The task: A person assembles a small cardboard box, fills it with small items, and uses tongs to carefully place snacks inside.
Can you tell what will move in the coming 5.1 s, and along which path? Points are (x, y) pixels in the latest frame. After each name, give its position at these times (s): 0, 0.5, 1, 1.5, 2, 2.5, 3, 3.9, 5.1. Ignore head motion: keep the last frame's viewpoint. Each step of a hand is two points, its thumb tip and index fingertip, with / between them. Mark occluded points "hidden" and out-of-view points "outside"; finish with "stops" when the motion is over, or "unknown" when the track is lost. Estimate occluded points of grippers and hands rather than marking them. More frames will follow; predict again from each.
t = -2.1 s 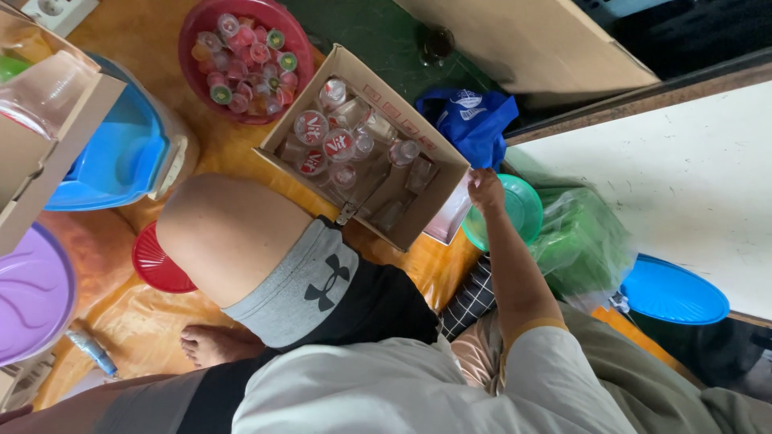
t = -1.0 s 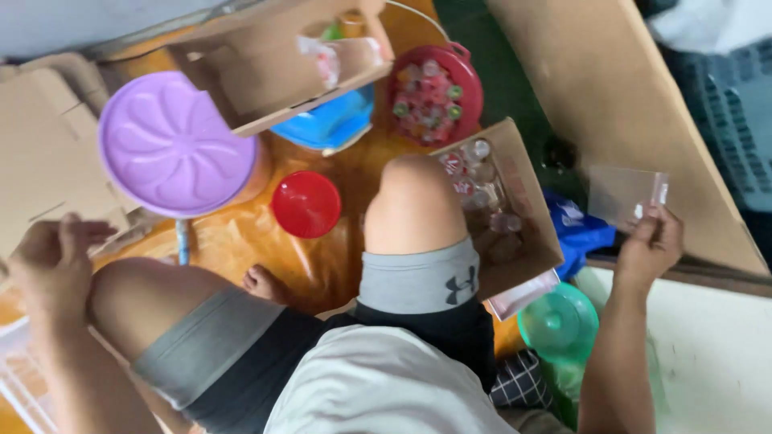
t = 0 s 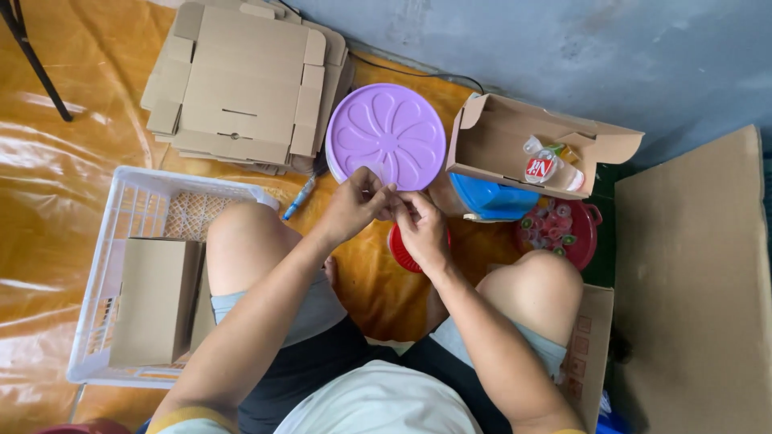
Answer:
small clear plastic bag: (388, 181) (377, 190) (379, 199) (312, 108) (307, 112) (301, 96) (300, 98) (324, 108) (357, 109)
round purple lid: (387, 139) (387, 139) (387, 139) (386, 142) (390, 140) (352, 159) (347, 211) (397, 219) (397, 219)
left hand: (393, 190)/(383, 194) (377, 190)/(375, 196) (368, 201)/(367, 195) (282, 103)/(282, 109) (282, 110)/(283, 115) (271, 98)/(274, 102) (268, 96)/(269, 103) (292, 94)/(291, 119) (323, 95)/(323, 96)
right hand: (396, 198)/(390, 200) (390, 197)/(391, 195) (393, 199)/(390, 194) (402, 190)/(417, 196) (425, 182)/(419, 198) (401, 187)/(402, 200) (392, 206)/(392, 199) (625, 306)/(637, 303) (540, 362)/(545, 380)

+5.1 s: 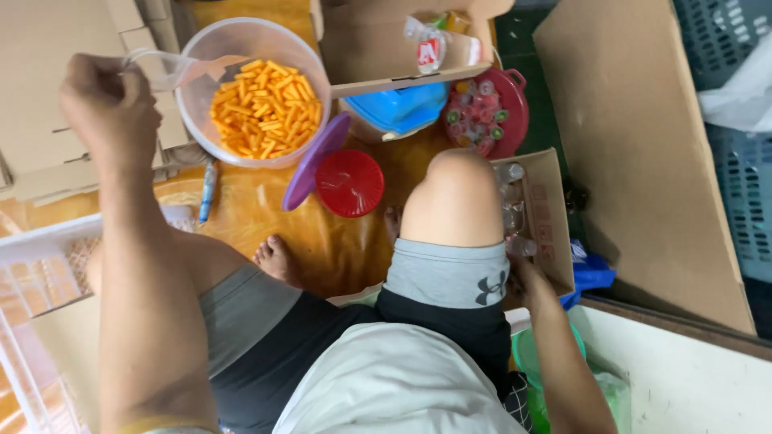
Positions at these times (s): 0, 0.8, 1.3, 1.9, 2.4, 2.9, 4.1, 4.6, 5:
small clear plastic bag: (181, 70) (131, 23) (144, 23) (182, 40) (188, 45) (188, 54) (210, 66) (206, 55) (201, 56)
metal tongs: hidden (341, 175) (278, 125) (283, 125) (281, 124) (310, 144) (326, 107) (262, 119) (263, 120)
left hand: (124, 70)/(125, 71) (81, 41)/(83, 34) (103, 25)/(110, 27) (145, 37)/(149, 36) (150, 46)/(153, 43) (151, 49)/(156, 52) (169, 66)/(168, 57) (167, 57)/(168, 49) (168, 59)/(168, 48)
right hand: (504, 248)/(513, 262) (376, 213)/(374, 171) (296, 145)/(300, 121) (302, 144)/(299, 125) (301, 143)/(300, 127) (345, 168)/(325, 137) (356, 148)/(350, 101) (285, 142)/(280, 116) (282, 135)/(276, 114)

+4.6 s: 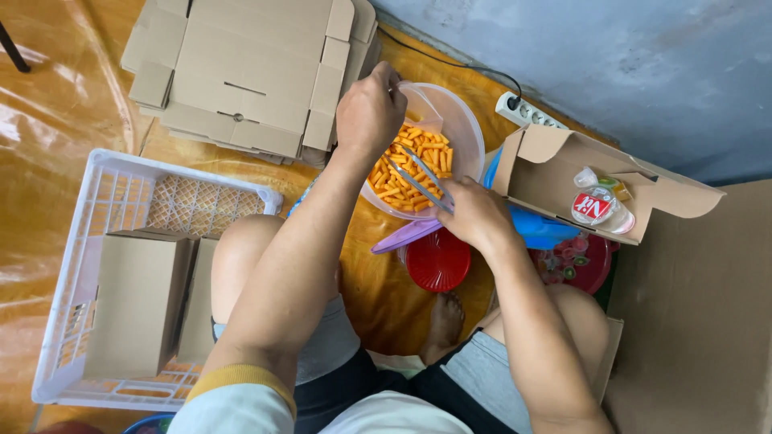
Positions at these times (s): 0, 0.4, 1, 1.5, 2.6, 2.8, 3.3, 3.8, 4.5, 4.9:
small clear plastic bag: (420, 111) (415, 109) (409, 111) (414, 120) (417, 99) (416, 99) (413, 96) (420, 117) (416, 112) (419, 106)
metal tongs: (425, 178) (416, 174) (473, 226) (486, 192) (426, 158) (421, 158) (438, 185) (490, 180) (486, 199) (491, 206)
orange snack stick: hidden hidden (405, 171) (424, 114) hidden hidden hidden hidden hidden hidden
orange snack stick: hidden hidden hidden hidden hidden hidden hidden (433, 103) (421, 120) hidden
left hand: (390, 97)/(392, 90) (388, 97)/(392, 89) (380, 96)/(385, 91) (397, 103)/(396, 105) (385, 87)/(386, 84) (384, 86)/(386, 84) (381, 84)/(382, 80) (397, 95)/(395, 94) (390, 90)/(393, 89) (385, 85)/(390, 82)
right hand: (435, 209)/(438, 183) (427, 197)/(427, 174) (507, 273)/(497, 233) (511, 250)/(511, 206) (436, 185)/(440, 167) (428, 184)/(434, 165) (457, 218)/(454, 192) (511, 246)/(518, 204) (507, 256)/(515, 208) (514, 264)/(518, 218)

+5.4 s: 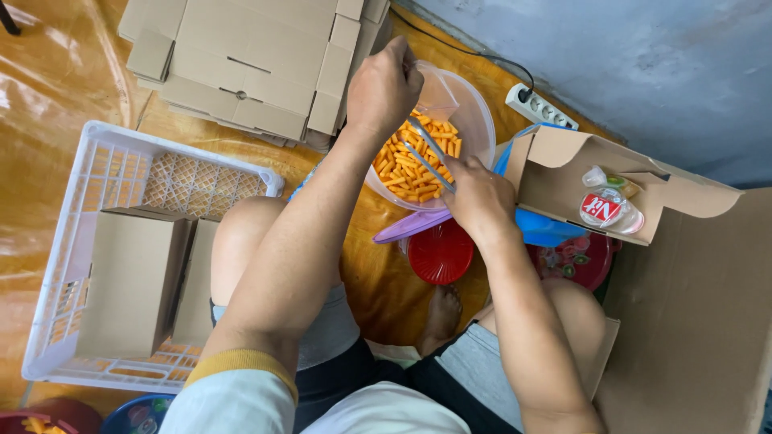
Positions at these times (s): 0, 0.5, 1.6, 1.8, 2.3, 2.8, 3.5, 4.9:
metal tongs: (432, 156) (428, 145) (424, 142) (428, 146) (479, 205) (502, 177) (451, 186) (500, 202)
orange snack stick: hidden hidden hidden hidden (416, 147) (442, 100) hidden hidden
right hand: (444, 190)/(445, 158) (441, 175)/(438, 145) (450, 177)/(443, 148) (455, 187)/(447, 156) (518, 251)/(510, 211) (530, 232)/(535, 189) (477, 224)/(481, 193) (535, 257)/(533, 216)

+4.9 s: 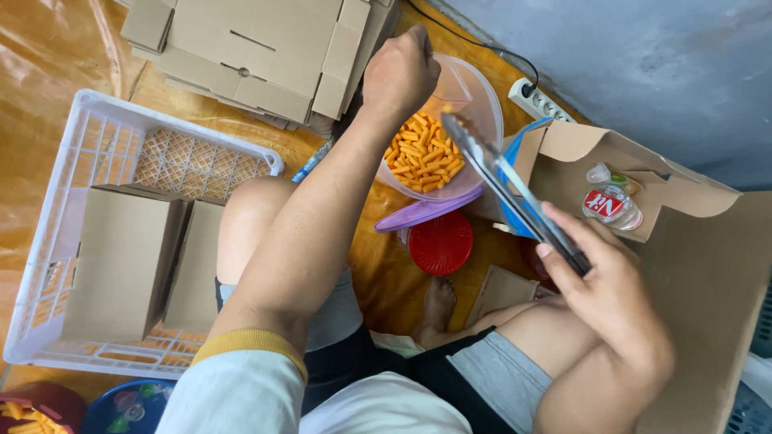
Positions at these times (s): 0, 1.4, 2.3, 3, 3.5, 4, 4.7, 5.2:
small clear plastic bag: (448, 87) (452, 79) (451, 95) (454, 84) stops
metal tongs: (514, 193) (433, 143) (505, 214) (523, 210) (438, 150) (438, 149) (438, 148) (518, 199)
left hand: (418, 60)/(422, 60) (422, 51)/(424, 51) (430, 64)/(429, 68) (427, 56)/(429, 58) (435, 60)/(436, 63) stops
right hand: (547, 249)/(546, 208) (446, 170)/(448, 172) (518, 277)/(529, 238) (532, 261)/(550, 220) (452, 183)/(458, 155) (457, 180)/(462, 163) (457, 170)/(459, 164) (542, 257)/(553, 227)

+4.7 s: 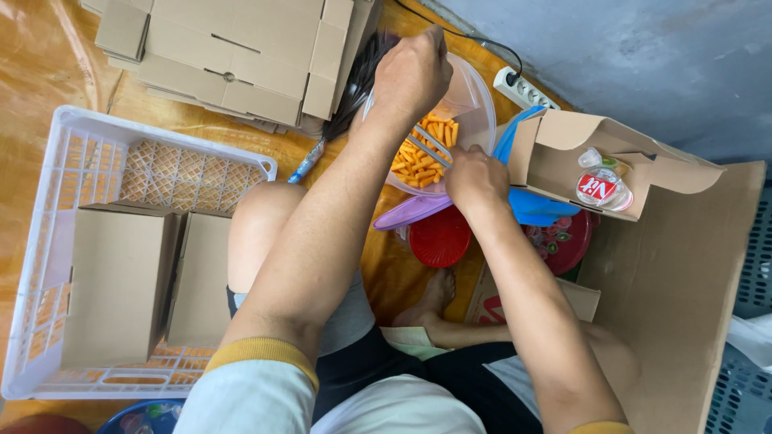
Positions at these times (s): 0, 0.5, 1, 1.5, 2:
metal tongs: (433, 146) (521, 194) (531, 179) (440, 153) (435, 148)
right hand: (453, 167)/(454, 160) (549, 249)/(555, 218) (554, 235)/(566, 199) (460, 178)/(452, 193) (439, 150)/(443, 168)

